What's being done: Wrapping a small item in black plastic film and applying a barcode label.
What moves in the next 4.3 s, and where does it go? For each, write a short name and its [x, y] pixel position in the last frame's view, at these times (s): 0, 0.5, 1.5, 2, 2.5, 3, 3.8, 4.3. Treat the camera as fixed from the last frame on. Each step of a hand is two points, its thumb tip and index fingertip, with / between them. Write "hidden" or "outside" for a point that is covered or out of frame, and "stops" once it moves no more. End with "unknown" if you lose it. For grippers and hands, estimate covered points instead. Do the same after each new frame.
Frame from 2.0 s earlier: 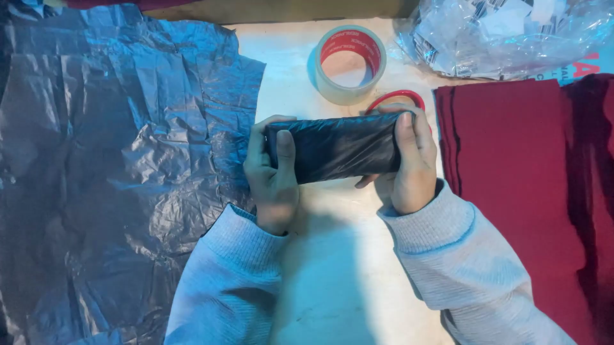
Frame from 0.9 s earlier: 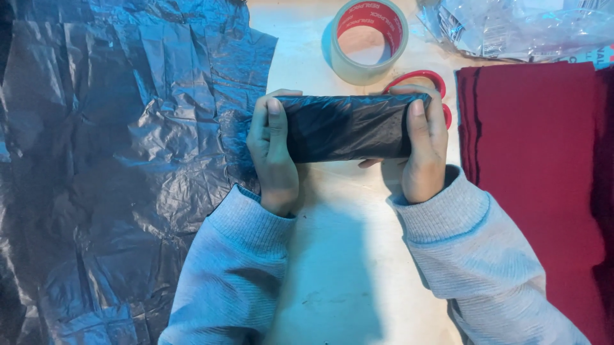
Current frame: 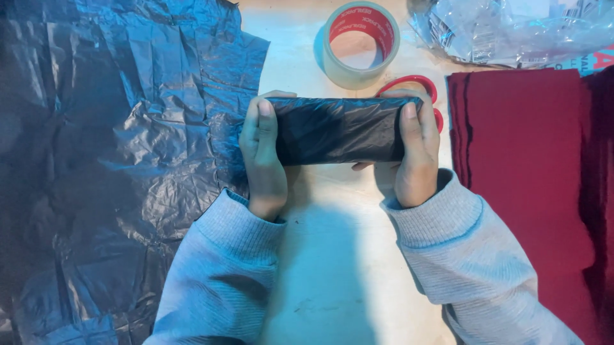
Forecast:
small package wrapped in black plastic: [339, 130] [340, 131] [347, 99] [341, 168] [338, 173] [343, 189] [347, 192] [341, 196]
left hand: [261, 106]/[290, 97] [247, 110]/[276, 89] [229, 117]/[262, 76] [305, 123]/[311, 69] [289, 116]/[329, 94] [306, 122]/[335, 119] [305, 121]/[311, 126] [337, 139]/[343, 121]
right hand: [415, 107]/[389, 90] [430, 107]/[394, 89] [441, 108]/[407, 94] [387, 126]/[358, 104] [395, 121]/[368, 112] [390, 122]/[376, 121] [387, 127]/[380, 125] [372, 130]/[366, 127]

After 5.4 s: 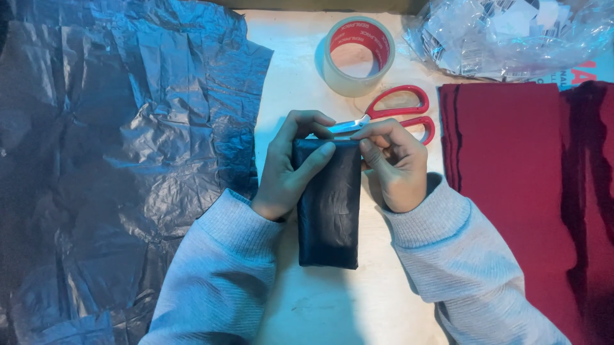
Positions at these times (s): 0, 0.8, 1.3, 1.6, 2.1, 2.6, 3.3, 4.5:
small package wrapped in black plastic: [328, 201] [330, 202] [326, 206] [332, 202] [365, 194] [363, 195] [362, 198] [361, 200]
left hand: [326, 144]/[327, 120] [329, 144]/[328, 122] [329, 144]/[327, 123] [332, 145]/[323, 125] [318, 137]/[333, 130] [319, 137]/[331, 136] [317, 141]/[336, 140] [315, 135]/[336, 133]
right hand: [363, 140]/[355, 136] [373, 135]/[364, 136] [373, 144]/[358, 140] [373, 143]/[358, 134] [394, 132]/[390, 125] [383, 128]/[383, 118] [384, 134]/[389, 124] [387, 131]/[387, 121]

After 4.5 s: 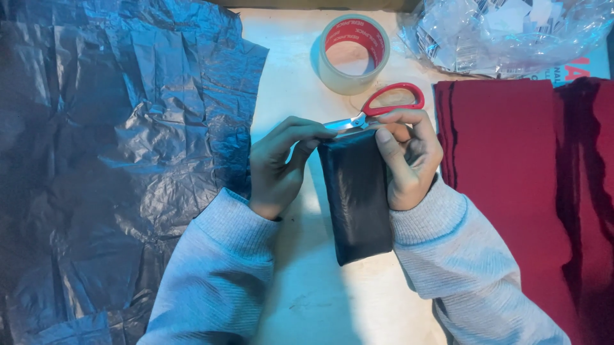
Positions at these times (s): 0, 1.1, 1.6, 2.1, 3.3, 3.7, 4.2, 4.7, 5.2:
small package wrapped in black plastic: [357, 196] [349, 198] [345, 200] [345, 200] [320, 141] [347, 153] [345, 196] [343, 202] [339, 201]
left hand: [311, 132]/[331, 130] [321, 138]/[324, 128] [322, 137]/[322, 125] [316, 132]/[330, 126] [235, 114]/[258, 114] [216, 115]/[291, 136] [316, 142]/[323, 129] [323, 143]/[328, 138] [326, 145]/[335, 127]
right hand: [382, 128]/[383, 117] [375, 134]/[376, 125] [371, 126]/[357, 125] [367, 129]/[354, 127] [411, 117]/[369, 106] [411, 115]/[388, 95] [359, 133]/[341, 126] [358, 134]/[347, 136] [359, 140]/[350, 128]

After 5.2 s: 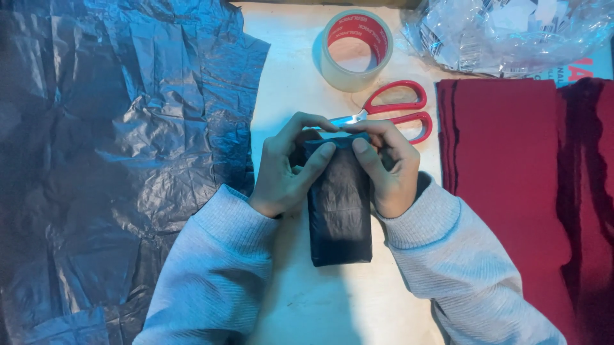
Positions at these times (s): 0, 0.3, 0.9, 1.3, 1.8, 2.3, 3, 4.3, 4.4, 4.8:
small package wrapped in black plastic: [340, 198] [339, 198] [341, 197] [336, 164] [333, 145] [341, 138] [325, 153] [318, 152] [319, 148] [355, 123]
left hand: [328, 141]/[337, 124] [325, 140]/[333, 119] [307, 133]/[321, 143] [305, 126]/[301, 100] [308, 122]/[318, 116] [316, 132]/[323, 132] [302, 117]/[316, 115] [289, 113]/[309, 117] [285, 107]/[310, 104] [319, 128]/[308, 107]
right hand: [361, 137]/[351, 125] [353, 145]/[369, 114] [354, 146]/[358, 127] [369, 135]/[371, 101] [354, 138]/[352, 113] [366, 130]/[364, 100] [341, 155]/[339, 113] [313, 181]/[317, 139] [325, 163]/[319, 132] [381, 135]/[367, 110]

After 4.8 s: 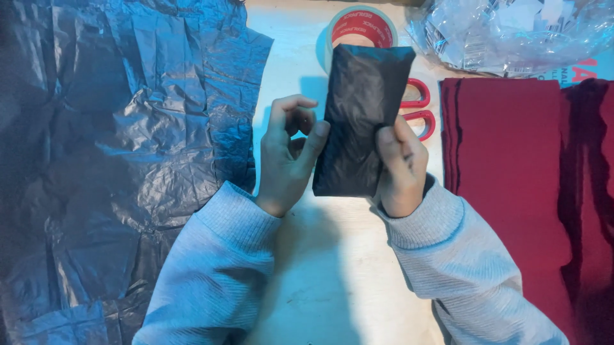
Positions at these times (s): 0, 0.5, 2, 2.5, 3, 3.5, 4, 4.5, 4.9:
small package wrapped in black plastic: [359, 121] [333, 136] [343, 129] [333, 141] [330, 166] [336, 191] [340, 192] [339, 193] [345, 155]
left hand: [322, 125]/[311, 104] [328, 130]/[310, 90] [334, 140]/[315, 86] [318, 132]/[304, 93] [290, 114]/[315, 122] [318, 127]/[322, 146] [323, 124]/[330, 136] [321, 127]/[325, 135] [278, 111]/[284, 98]
right hand: [384, 134]/[371, 108] [368, 140]/[352, 115] [343, 142]/[353, 94] [336, 156]/[339, 110] [340, 149]/[339, 132] [359, 134]/[350, 127] [363, 131]/[356, 129] [364, 132]/[354, 124] [362, 133]/[392, 95]

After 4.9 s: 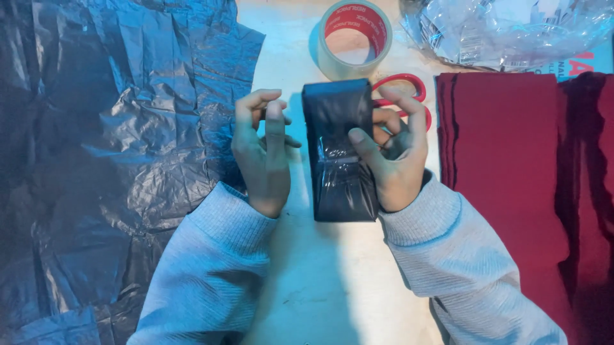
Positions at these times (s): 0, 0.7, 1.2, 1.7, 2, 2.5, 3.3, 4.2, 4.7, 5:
small package wrapped in black plastic: [341, 151] [323, 120] [315, 149] [331, 162] [331, 173] [334, 179] [337, 149] [333, 116] [325, 116] [312, 130]
left hand: [271, 108]/[277, 95] [279, 108]/[301, 85] [260, 103]/[294, 90] [286, 112]/[310, 97] [307, 115]/[323, 131] [310, 120]/[318, 143] [308, 120]/[314, 125] [314, 120]/[316, 106] [290, 116]/[306, 109] [265, 111]/[284, 108]
right hand: [358, 130]/[388, 89] [335, 147]/[348, 98] [338, 151]/[332, 127] [352, 141]/[339, 130] [356, 128]/[345, 128] [361, 129]/[349, 140] [354, 135]/[349, 119] [342, 142]/[338, 114] [325, 167]/[335, 110] [317, 178]/[320, 116]

